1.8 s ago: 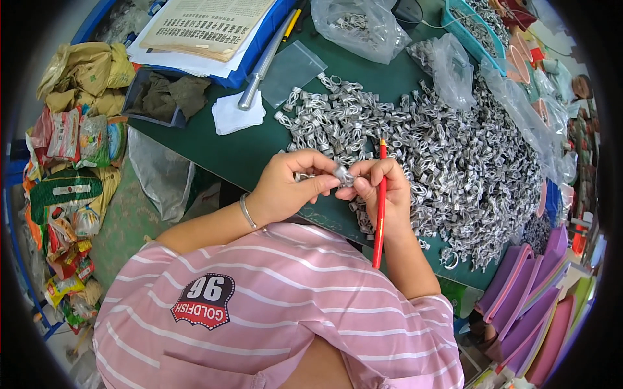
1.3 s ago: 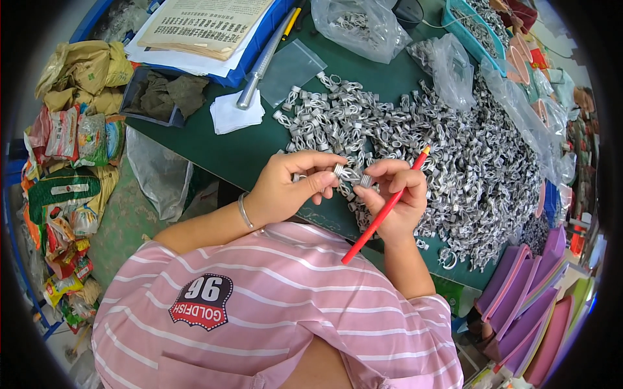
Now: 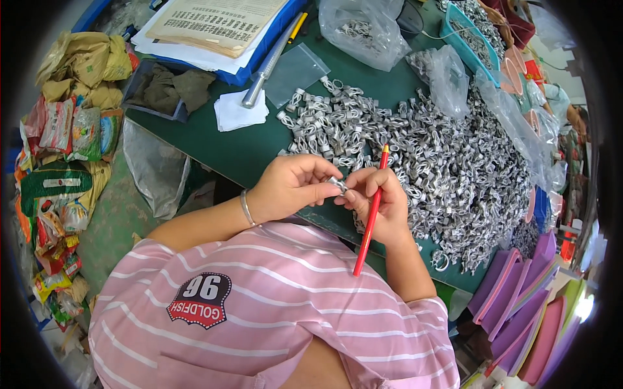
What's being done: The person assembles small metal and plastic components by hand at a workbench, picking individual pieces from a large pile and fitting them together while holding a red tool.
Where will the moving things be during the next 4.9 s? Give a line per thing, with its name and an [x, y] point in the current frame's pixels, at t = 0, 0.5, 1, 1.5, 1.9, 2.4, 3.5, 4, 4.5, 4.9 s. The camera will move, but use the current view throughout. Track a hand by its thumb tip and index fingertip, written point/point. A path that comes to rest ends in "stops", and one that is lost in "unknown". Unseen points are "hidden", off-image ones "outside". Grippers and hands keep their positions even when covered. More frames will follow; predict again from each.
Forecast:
red pencil: [373, 210] [384, 211] [335, 188] [375, 167] [514, 105] [362, 165] [373, 161] [382, 182] [365, 195] [372, 195]
silver looped metal piece: hidden hidden [263, 142] [268, 169] [271, 170] [273, 170] [274, 170] [288, 168] stops
silver looped metal piece: [339, 185] [352, 184] hidden hidden hidden hidden hidden hidden hidden hidden
left hand: [329, 192]/[336, 171] [335, 185]/[344, 172] [286, 145]/[284, 142] [290, 165]/[286, 163] [292, 164]/[289, 164] [294, 166]/[291, 162] [294, 167]/[294, 164] [312, 177]/[314, 163] [326, 186]/[326, 163] [321, 180]/[323, 162]
right hand: [350, 194]/[369, 193] [355, 199]/[385, 195] [330, 182]/[335, 180] [371, 151]/[382, 147] [508, 88]/[510, 94] [365, 160]/[364, 153] [358, 149]/[371, 145] [354, 161]/[369, 160] [343, 176]/[363, 174] [349, 179]/[371, 172]

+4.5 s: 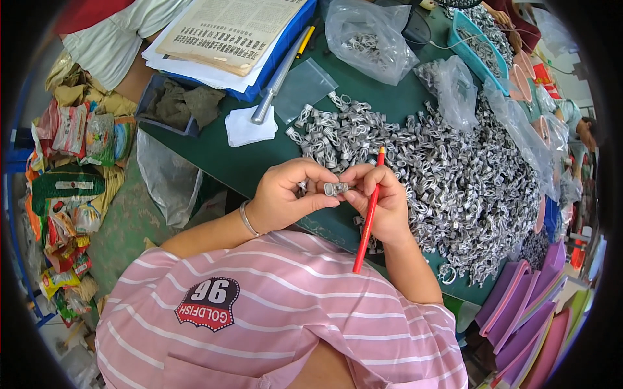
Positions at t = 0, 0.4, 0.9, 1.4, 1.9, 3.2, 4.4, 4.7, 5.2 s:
red pencil: [370, 211] [377, 211] [365, 218] [358, 211] [481, 138] [389, 133] [511, 180] hidden hidden
silver looped metal piece: [302, 187] [300, 184] [304, 190] [300, 185] [287, 180] [297, 187] [181, 171] [159, 168] hidden
left hand: [332, 202]/[332, 180] [327, 196]/[329, 178] [330, 200]/[330, 187] [325, 195]/[324, 182] [311, 185]/[310, 178] [318, 188]/[317, 184] [306, 186]/[310, 181] [164, 160]/[161, 160] [212, 169]/[203, 157]
right hand: [349, 192]/[368, 190] [354, 194]/[376, 189] [339, 205]/[363, 204] [342, 195]/[362, 197] [479, 114]/[484, 123] [395, 131]/[398, 121] [487, 118]/[497, 135] unknown

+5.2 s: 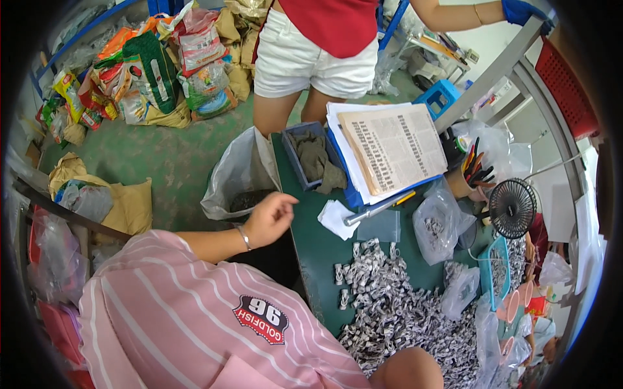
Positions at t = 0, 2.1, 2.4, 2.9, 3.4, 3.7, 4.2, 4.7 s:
red pencil: hidden hidden outside [349, 368] [335, 308] [338, 315] [337, 311] [340, 326]
silver looped metal piece: [339, 274] [339, 274] [339, 274] [339, 281] [335, 282] [331, 283] [338, 282] [344, 293]
left hand: [289, 215]/[292, 203] [330, 255]/[334, 252] [333, 252]/[340, 247] [329, 276]/[342, 269] [329, 281]/[337, 273] [323, 285]/[334, 276] [325, 286]/[338, 275] [330, 291]/[340, 286]
right hand: outside outside outside [362, 341]/[364, 348] [346, 289]/[351, 295] [341, 293]/[348, 298] [332, 295]/[352, 303] [340, 305]/[360, 317]

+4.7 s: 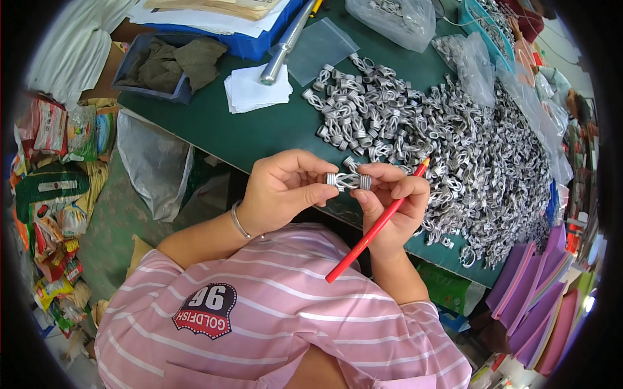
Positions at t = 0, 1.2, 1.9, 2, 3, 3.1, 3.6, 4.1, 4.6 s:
red pencil: [380, 222] [383, 214] [389, 225] [389, 228] [430, 199] [429, 199] [412, 187] [412, 190] [410, 192]
silver looped metal piece: [348, 181] [313, 175] [311, 180] [311, 181] hidden hidden [323, 132] [327, 144] [332, 163]
silver looped metal piece: [351, 165] [353, 178] [364, 185] [364, 186] hidden hidden hidden hidden hidden
silver looped metal piece: hidden hidden hidden hidden hidden hidden [374, 134] [376, 147] [382, 158]
left hand: [329, 187]/[335, 168] [342, 179]/[346, 164] [344, 188]/[349, 173] [344, 188]/[349, 174] [359, 147]/[357, 135] [362, 140]/[359, 130] [359, 133]/[363, 125] [365, 154]/[368, 134] [377, 175]/[386, 150]
right hand: [357, 195]/[396, 189] [366, 188]/[388, 194] [369, 199]/[401, 203] [368, 201]/[402, 206] [427, 153]/[439, 167] [425, 155]/[438, 169] [404, 144]/[414, 145] [400, 148]/[411, 150] [395, 161]/[418, 162]

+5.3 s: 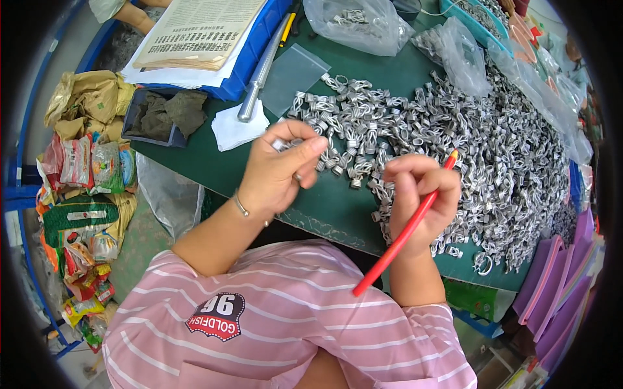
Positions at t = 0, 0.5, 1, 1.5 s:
red pencil: [410, 225] [417, 214] [389, 201] [401, 205]
silver looped metal piece: [280, 145] [292, 163] [305, 184] [304, 173]
left hand: [320, 144]/[323, 139] [335, 157]/[330, 146] [333, 167]/[339, 155] [342, 181]/[342, 157]
right hand: [394, 174]/[419, 185] [404, 160]/[423, 168] [378, 157]/[388, 153] [377, 164]/[391, 163]

